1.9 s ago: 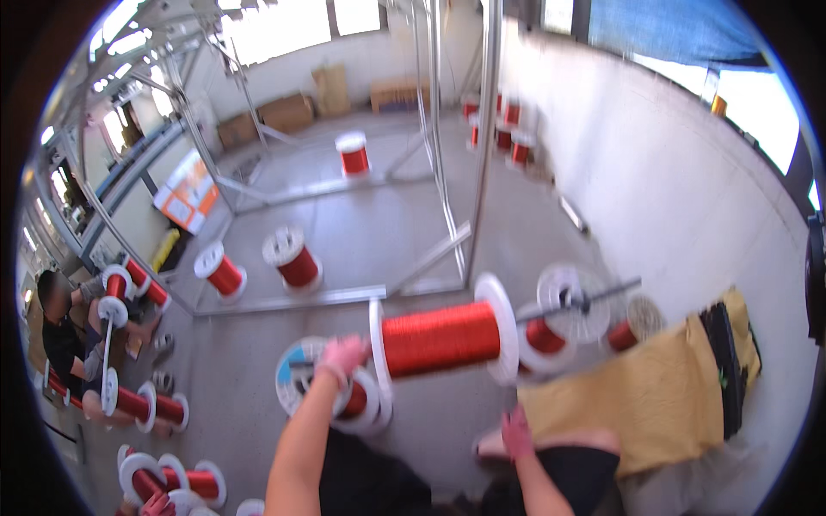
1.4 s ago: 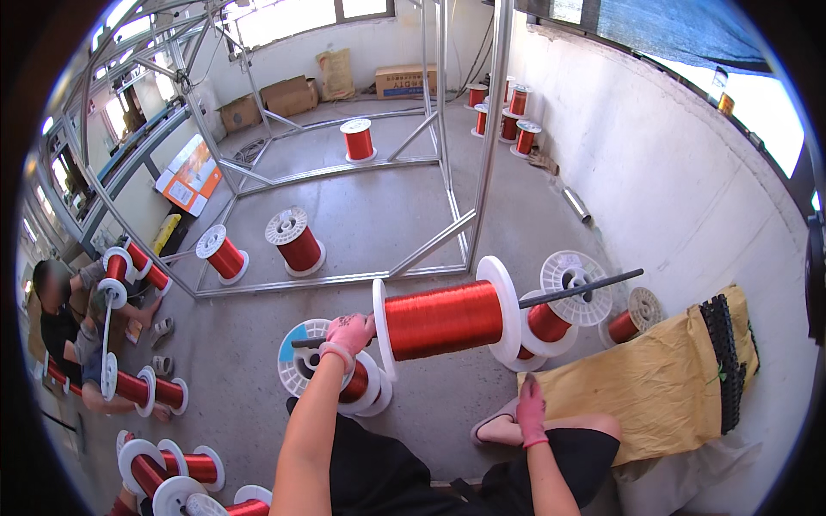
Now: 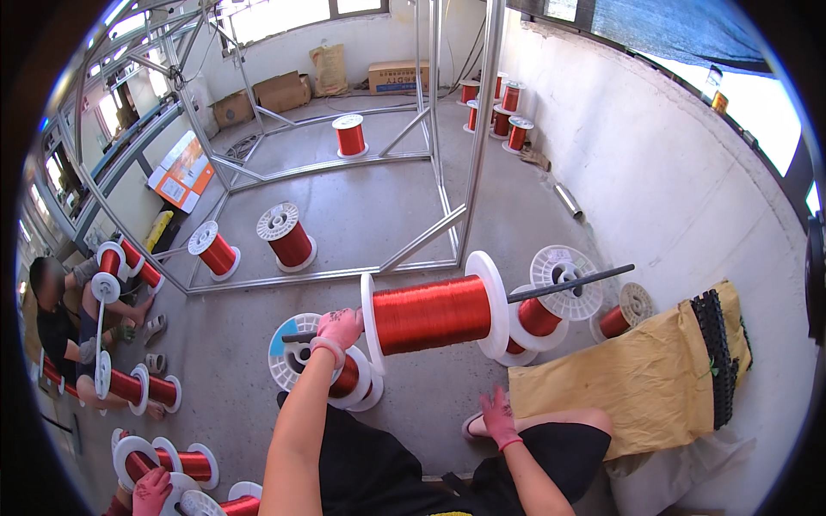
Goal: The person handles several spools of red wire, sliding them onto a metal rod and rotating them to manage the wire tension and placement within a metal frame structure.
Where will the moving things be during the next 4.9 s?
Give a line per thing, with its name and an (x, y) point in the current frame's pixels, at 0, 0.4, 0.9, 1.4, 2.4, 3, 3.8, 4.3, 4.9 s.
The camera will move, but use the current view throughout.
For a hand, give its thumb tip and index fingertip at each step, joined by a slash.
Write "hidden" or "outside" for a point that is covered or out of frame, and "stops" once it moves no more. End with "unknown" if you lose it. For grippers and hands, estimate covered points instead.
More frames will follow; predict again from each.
right hand: (487, 397)/(498, 387) (499, 241)/(512, 235) (494, 397)/(512, 386) (498, 398)/(509, 389) (494, 377)/(512, 358) (477, 407)/(489, 393) (485, 278)/(501, 268) (486, 389)/(501, 371) (516, 354)/(515, 362)

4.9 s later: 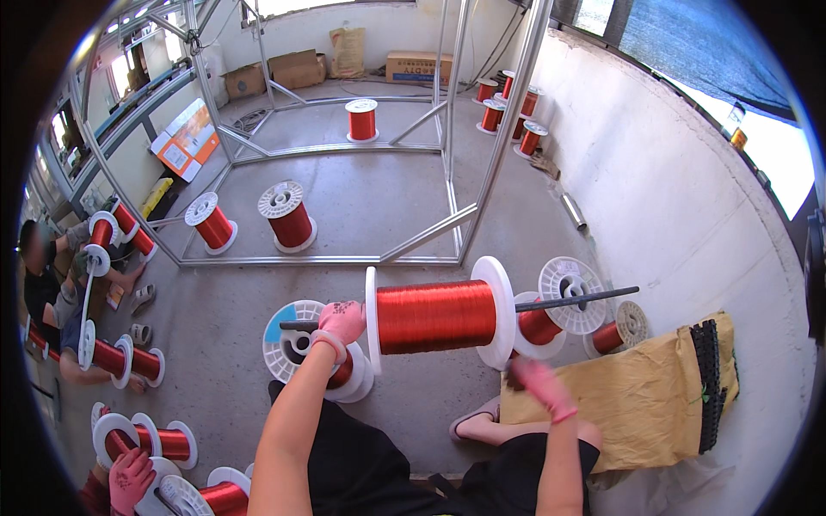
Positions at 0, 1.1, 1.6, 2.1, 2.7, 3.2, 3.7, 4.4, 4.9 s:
left hand: (364, 310)/(353, 320) (347, 318)/(343, 320) (353, 317)/(348, 320) (361, 315)/(353, 321) (363, 306)/(351, 319) (364, 305)/(353, 319) (363, 309)/(353, 320) (366, 306)/(354, 317) (369, 301)/(358, 317)
right hand: (518, 362)/(514, 369) (473, 398)/(491, 385) (522, 354)/(522, 356) (495, 347)/(513, 329) (492, 391)/(512, 378) (552, 298)/(558, 288) (496, 360)/(516, 347) (493, 397)/(502, 385) (498, 237)/(519, 231)

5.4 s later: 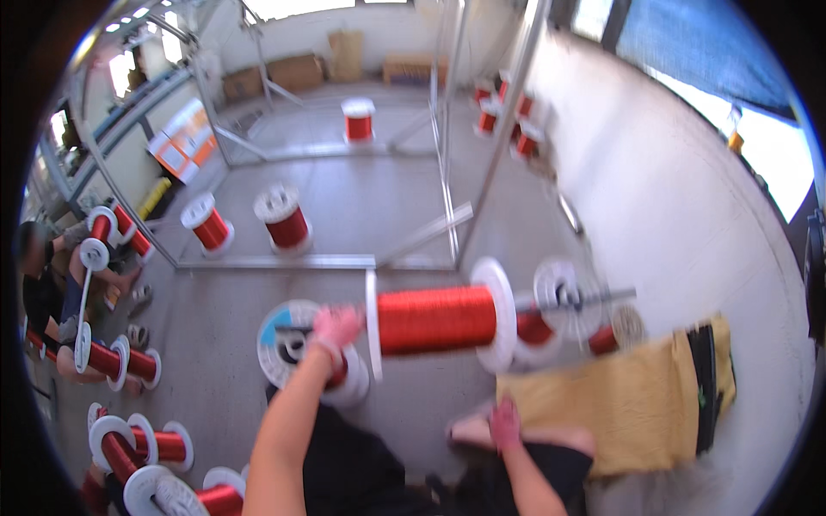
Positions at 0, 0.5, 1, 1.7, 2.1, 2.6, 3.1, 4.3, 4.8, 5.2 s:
right hand: (493, 396)/(508, 382) (492, 398)/(503, 386) (503, 235)/(518, 232) (489, 387)/(500, 376) (499, 393)/(505, 383) (482, 249)/(504, 251) (479, 403)/(497, 388) (492, 266)/(502, 263) (475, 395)/(490, 381) (477, 407)/(492, 394)

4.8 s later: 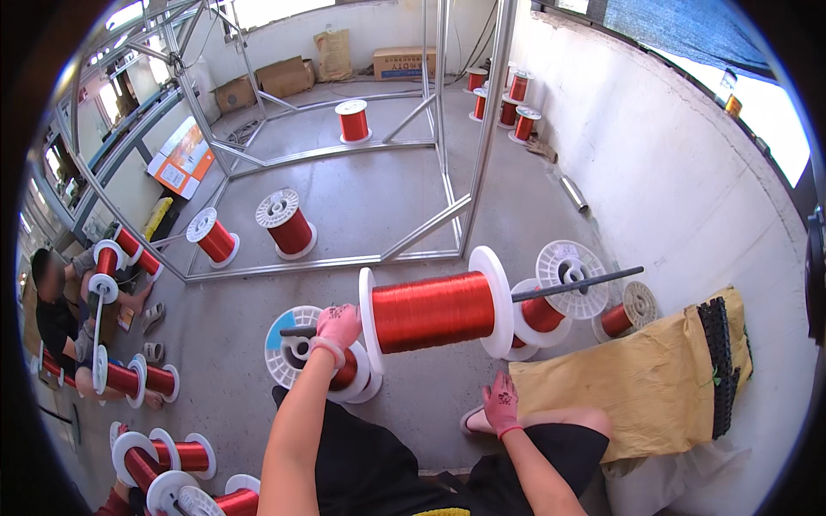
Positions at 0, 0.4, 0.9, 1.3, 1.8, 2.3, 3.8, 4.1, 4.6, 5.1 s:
right hand: (485, 388)/(500, 374) (487, 400)/(502, 387) (480, 225)/(498, 230) (498, 370)/(518, 353) (494, 394)/(510, 384) (560, 284)/(565, 271) (509, 386)/(517, 377) (520, 238)/(536, 229) (503, 356)/(532, 335) (501, 383)/(523, 370)

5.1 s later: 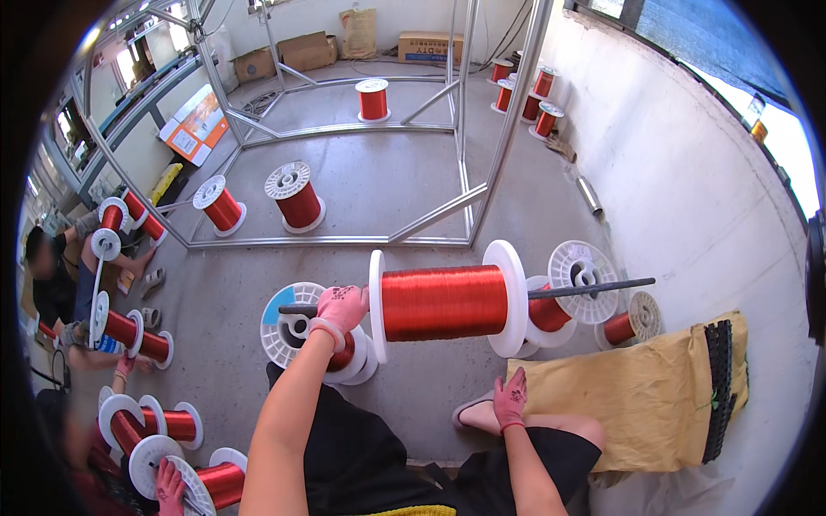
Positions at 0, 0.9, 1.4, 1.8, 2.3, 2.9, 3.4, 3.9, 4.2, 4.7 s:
dark metal rod: (567, 292) (574, 290) (566, 294) (565, 292) (547, 293) (566, 290) (565, 289) (582, 289) (569, 291) (564, 290)
right hand: (498, 380)/(522, 369) (500, 225)/(526, 223) (493, 392)/(511, 377) (494, 388)/(510, 376) (548, 280)/(555, 272) (495, 386)/(516, 377) (494, 386)/(512, 376) (539, 249)/(558, 239) (506, 254)/(523, 252) (494, 372)/(518, 359)

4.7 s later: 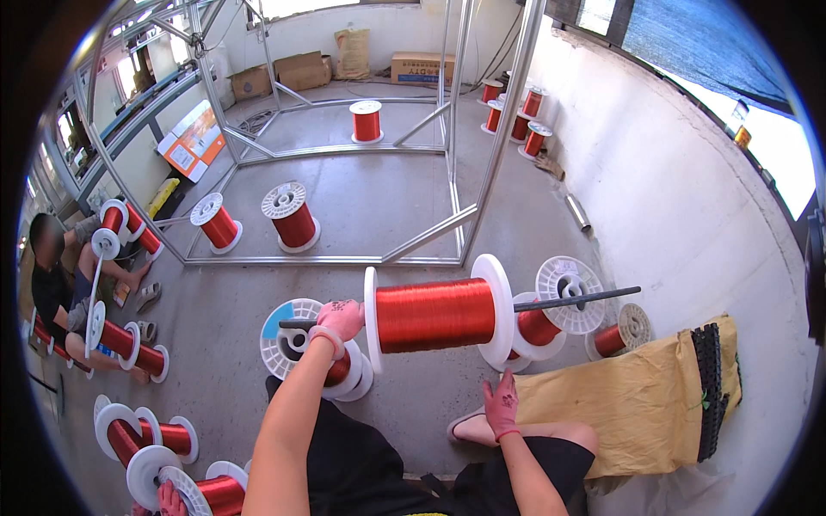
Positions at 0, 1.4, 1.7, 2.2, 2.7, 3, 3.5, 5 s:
right hand: (487, 386)/(510, 372) (494, 396)/(513, 385) (494, 396)/(512, 384) (527, 365)/(521, 369) (497, 303)/(513, 293) (489, 401)/(506, 390) (492, 403)/(508, 395) (497, 392)/(513, 383)

